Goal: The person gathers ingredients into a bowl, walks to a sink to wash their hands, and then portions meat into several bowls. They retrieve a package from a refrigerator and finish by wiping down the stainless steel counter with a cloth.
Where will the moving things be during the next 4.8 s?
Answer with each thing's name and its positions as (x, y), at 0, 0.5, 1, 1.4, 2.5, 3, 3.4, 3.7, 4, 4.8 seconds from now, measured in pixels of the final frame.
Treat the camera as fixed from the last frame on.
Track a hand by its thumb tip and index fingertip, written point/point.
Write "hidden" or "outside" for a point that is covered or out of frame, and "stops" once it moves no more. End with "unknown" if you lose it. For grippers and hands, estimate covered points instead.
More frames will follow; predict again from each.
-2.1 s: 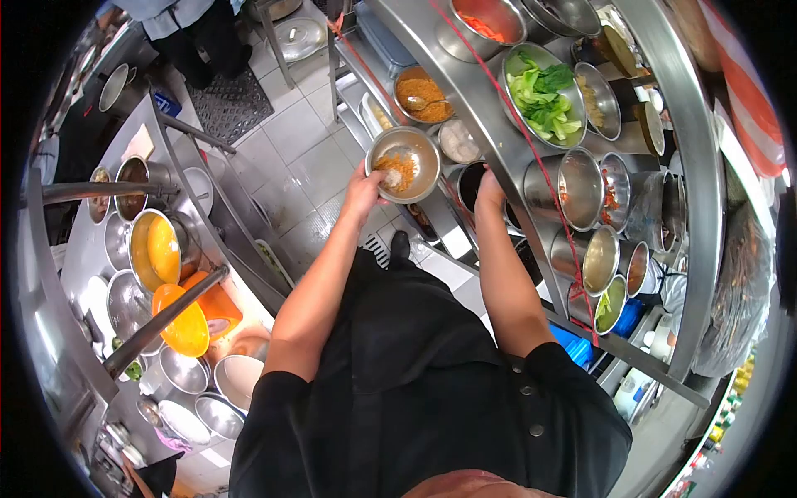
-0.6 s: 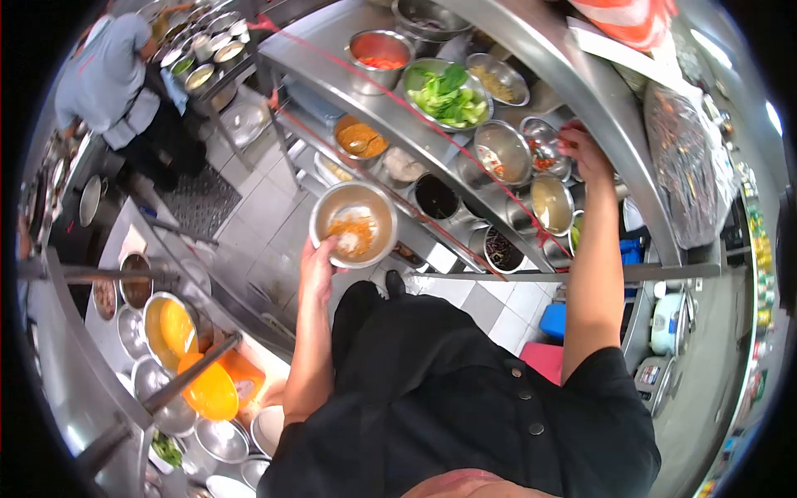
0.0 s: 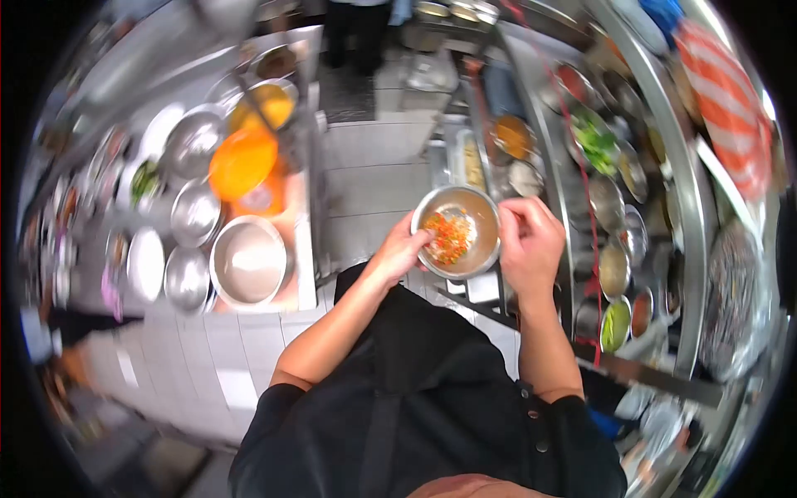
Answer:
steel bowl of chopped seasonings: (456, 232) (310, 319) (178, 376) (152, 333) (91, 262) stops
round plastic tub of pickled greens: hidden hidden hidden hidden hidden hidden hidden (69, 284) (84, 303) (91, 286)
clear round plastic lid: hidden hidden hidden hidden hidden hidden hidden (69, 283) (84, 302) (67, 299)
purple cleaning cloth: (112, 294) (112, 294) (112, 294) (112, 294) (112, 294) (98, 288) stops
left hand: (432, 230)/(434, 213) (284, 357)/(277, 334) (164, 406)/(161, 391) (130, 356)/(131, 341) (97, 287)/(99, 285) (93, 288)/(92, 279) (55, 294)/(54, 287) (70, 288)/(74, 282) (83, 291)/(85, 286) (65, 294)/(64, 291)
right hand: (497, 211)/(495, 209) (292, 319)/(283, 312) (190, 306)/(183, 300) (135, 312)/(137, 305) (56, 265)/(56, 259) unknown

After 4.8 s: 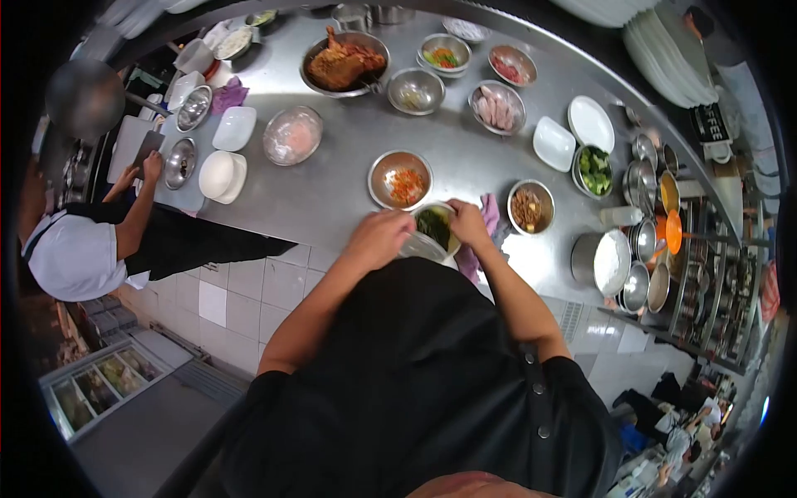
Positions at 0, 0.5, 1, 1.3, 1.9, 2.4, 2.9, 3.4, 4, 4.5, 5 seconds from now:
round plastic tub of pickled greens: (435, 229) (433, 226) (433, 226) (433, 226) (433, 226) (433, 226) (439, 225) (437, 228) (444, 230) (519, 204) (430, 236)
clear round plastic lid: (418, 247) (389, 251) (367, 248) (356, 245) (350, 247) (353, 244) (408, 234) (439, 226) (450, 229) (533, 205) (433, 235)
pinch of pickled greens: hidden hidden (438, 215) (430, 183) (404, 178) (412, 167) (398, 182) stops
left hand: (406, 232)/(407, 226) (366, 247)/(364, 240) (345, 241)/(343, 236) (333, 239)/(330, 234) (328, 242)/(324, 238) (331, 237)/(327, 232) (388, 215)/(386, 214) (423, 206)/(422, 200) (436, 228)/(431, 210) (512, 209)/(505, 165) (427, 248)/(410, 213)
right hand: (450, 212)/(443, 204) (434, 223)/(432, 215) (440, 214)/(441, 207) (425, 181)/(427, 177) (405, 168)/(406, 166) (419, 162)/(419, 163) (445, 222)/(448, 219) (460, 210)/(461, 205) (474, 208)/(474, 204) (542, 262)/(559, 208) (453, 235)/(449, 213)

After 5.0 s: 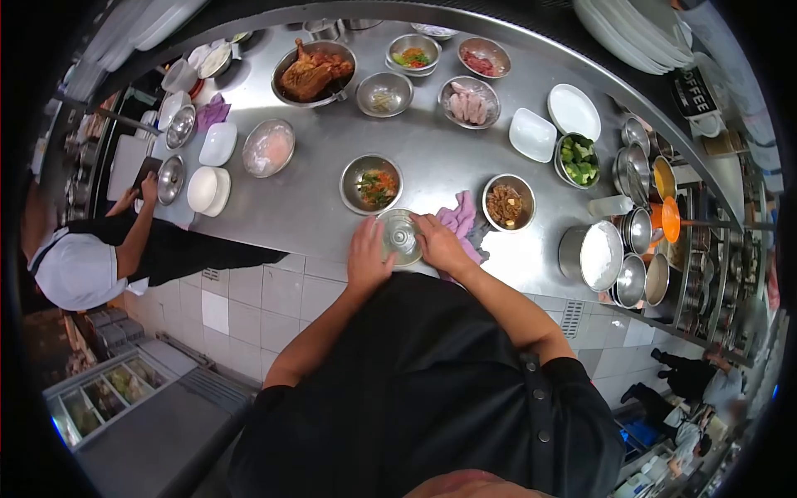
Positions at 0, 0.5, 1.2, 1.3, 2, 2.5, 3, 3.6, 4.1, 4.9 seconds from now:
steel bowl of chopped seasonings: (371, 184) (371, 184) (371, 184) (371, 184) (371, 184) (370, 183) (375, 183) (370, 184) (408, 136) (408, 136)
round plastic tub of pickled greens: (400, 238) (396, 241) (683, 164) (699, 146) hidden hidden hidden hidden hidden hidden
clear round plastic lid: (400, 237) (395, 239) (702, 170) (717, 150) hidden hidden hidden hidden hidden hidden
purple cleaning cloth: (461, 225) (461, 225) (461, 225) (461, 225) (461, 225) (461, 225) (461, 225) (461, 225) (450, 226) (441, 214)
left hand: (396, 250)/(375, 216) (388, 247)/(370, 224) (511, 182)/(513, 143) (490, 205)/(493, 166) (336, 218)/(332, 203) (344, 190)/(345, 182) (352, 179)/(341, 151) (344, 171)/(340, 152) (269, 248)/(266, 244) (442, 236)/(453, 210)
right hand: (419, 235)/(414, 214) (418, 233)/(417, 220) (660, 197)/(705, 194) (689, 169)/(721, 177) unknown

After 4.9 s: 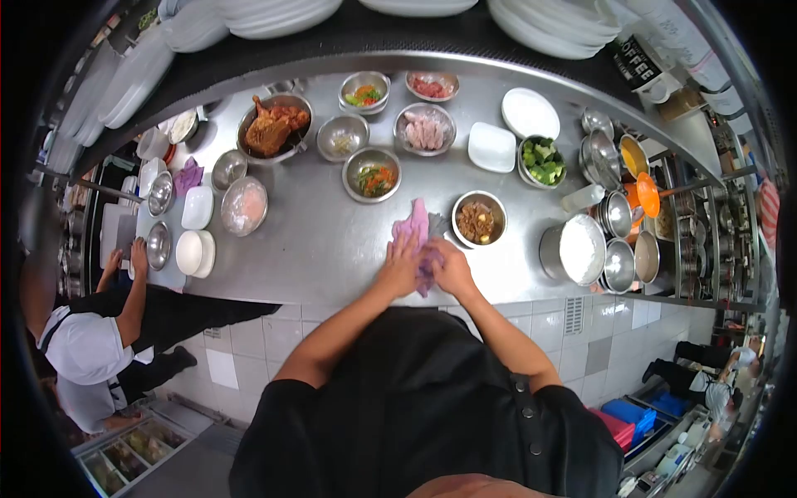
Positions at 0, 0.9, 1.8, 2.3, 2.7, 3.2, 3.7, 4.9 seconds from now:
steel bowl of chopped seasonings: (371, 174) (371, 174) (371, 175) (361, 189) (364, 181) stops
purple cleaning cloth: (415, 243) (396, 251) (396, 251) (396, 251) (388, 251) (380, 253) stops
white square dish: hidden (245, 13) (301, 245) (327, 207) (338, 205) (338, 205) hidden hidden
steel bowl with pink and white residue: (244, 205) (244, 205) (244, 205) (244, 205) (246, 210) (262, 342) (287, 436) (242, 445)
small empty steel bowl: (229, 169) (229, 169) (229, 169) (229, 169) (229, 169) (229, 169) (236, 186) (298, 269)
left hand: (418, 264)/(423, 237) (306, 298)/(291, 283) (290, 259)/(285, 244) (302, 213)/(307, 211) (242, 230)/(241, 232) (264, 362)/(263, 361) (303, 449)/(302, 448) (254, 457)/(255, 456)
right hand: (433, 256)/(428, 237) outside (387, 182)/(401, 184) (374, 192)/(374, 193) (379, 226)/(385, 220) (281, 242)/(279, 225) (243, 211)/(244, 196) (304, 283)/(308, 277)

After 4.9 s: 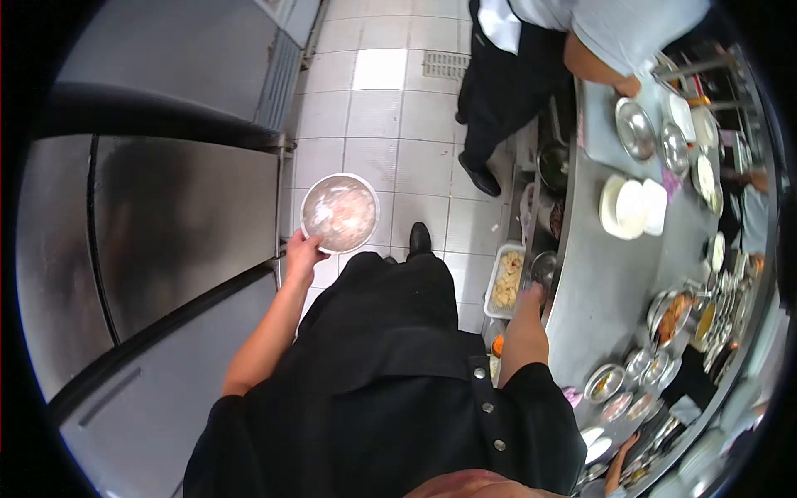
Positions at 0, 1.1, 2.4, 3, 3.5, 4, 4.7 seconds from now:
steel bowl with pink and white residue: (340, 213) outside outside outside outside (685, 47) (711, 94)
left hand: (320, 232)/(319, 225) outside outside outside outside outside (647, 28)/(643, 25)
right hand: (532, 278)/(534, 280) (445, 56)/(446, 63) outside outside outside (684, 46)/(684, 47) (712, 96)/(712, 97)

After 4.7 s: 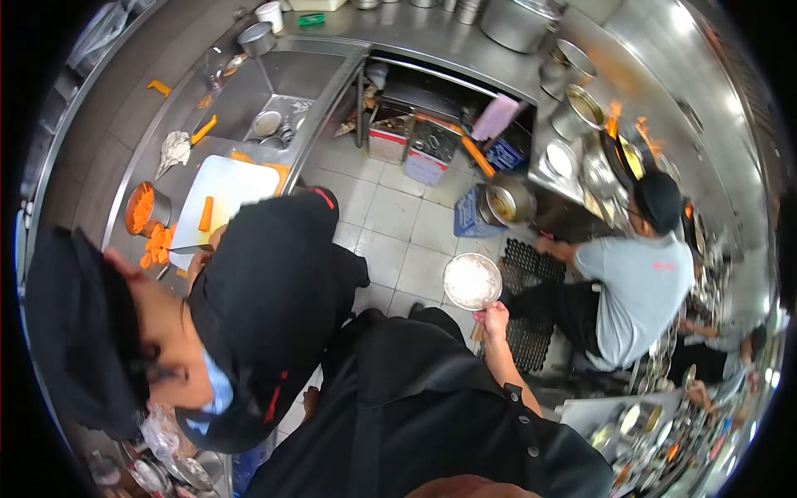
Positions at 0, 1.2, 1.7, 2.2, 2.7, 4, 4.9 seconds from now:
steel bowl with pink and white residue: (472, 281) (290, 85) (251, 109) stops
left hand: (319, 382)/(315, 386) (379, 251)/(379, 265) (332, 165)/(331, 175) (225, 59)/(226, 61) (209, 63)/(214, 65) (267, 87)/(261, 90) (469, 217)/(468, 213)
right hand: (484, 299)/(486, 301) (299, 69)/(299, 72) (215, 51)/(212, 45) (235, 73)/(236, 71) (214, 73)/(213, 78) (210, 48)/(213, 48) (269, 105)/(270, 105)

